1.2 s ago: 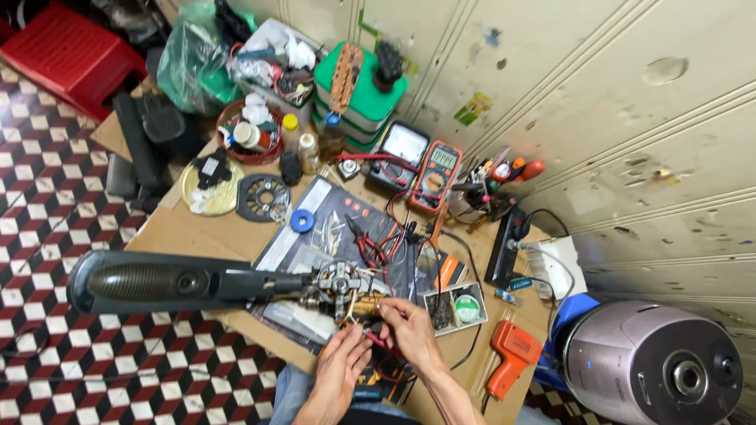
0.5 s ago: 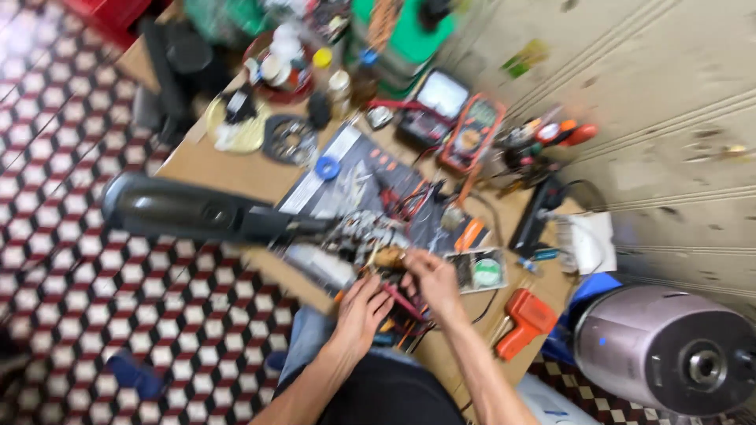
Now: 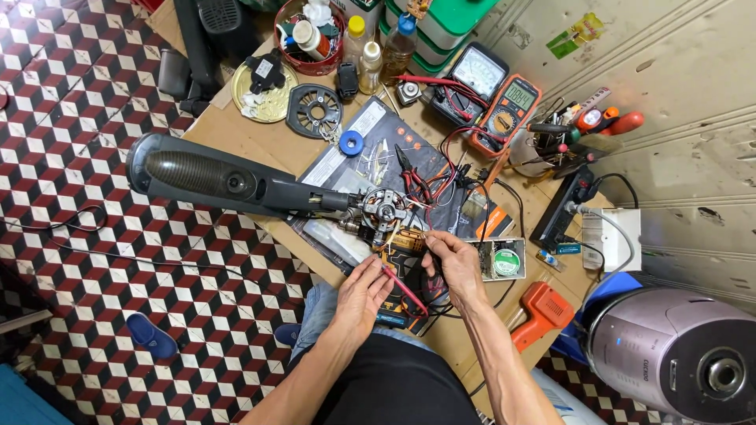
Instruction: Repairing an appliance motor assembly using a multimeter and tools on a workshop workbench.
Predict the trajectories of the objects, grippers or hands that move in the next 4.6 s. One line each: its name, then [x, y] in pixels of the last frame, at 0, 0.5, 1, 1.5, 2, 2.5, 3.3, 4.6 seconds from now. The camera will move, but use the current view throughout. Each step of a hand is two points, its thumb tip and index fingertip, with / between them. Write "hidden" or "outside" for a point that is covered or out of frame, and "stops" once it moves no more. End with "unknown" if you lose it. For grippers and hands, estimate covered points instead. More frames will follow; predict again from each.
red multimeter probe: [398, 282] [379, 294] stops
black multimeter probe: [436, 262] [405, 278] [407, 279] [408, 279] [408, 279] [408, 278] [408, 279] [407, 286]
right hand: [429, 239]/[421, 236] [399, 261]/[389, 257] [398, 260]/[391, 260] [398, 261]/[390, 262] [398, 260]/[390, 261] [399, 260]/[392, 260] [400, 259]/[392, 260] [397, 266]/[391, 267]

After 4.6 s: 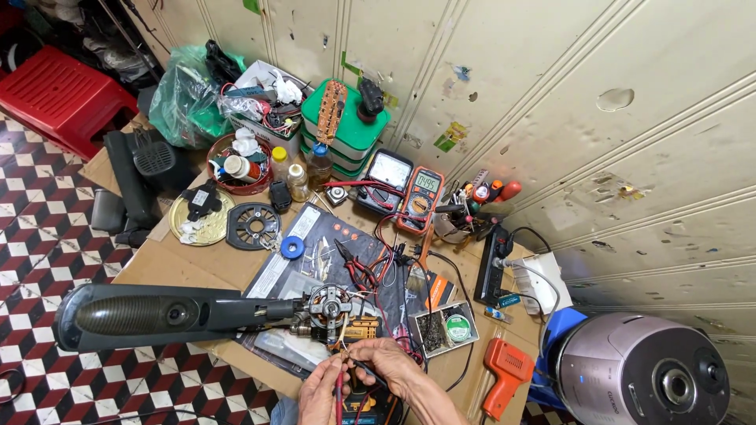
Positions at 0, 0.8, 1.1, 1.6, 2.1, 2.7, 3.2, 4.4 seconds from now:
red multimeter probe: [339, 388] [344, 388] [338, 383] [339, 381] [340, 376] stops
black multimeter probe: [367, 371] [372, 365] [362, 356] [363, 356] [363, 353] [365, 355] [366, 357] [373, 359]
left hand: [336, 362]/[342, 356] [338, 354]/[346, 350] [335, 349]/[342, 344] [336, 347]/[341, 341] [331, 345]/[333, 335] [333, 344]/[336, 335] stops
right hand: [353, 352]/[348, 355] [360, 347]/[354, 352] [355, 339]/[348, 341] [354, 338]/[347, 339] [357, 337]/[351, 335] [358, 338]/[351, 338] [359, 338]/[352, 338] [364, 341]/[359, 342]

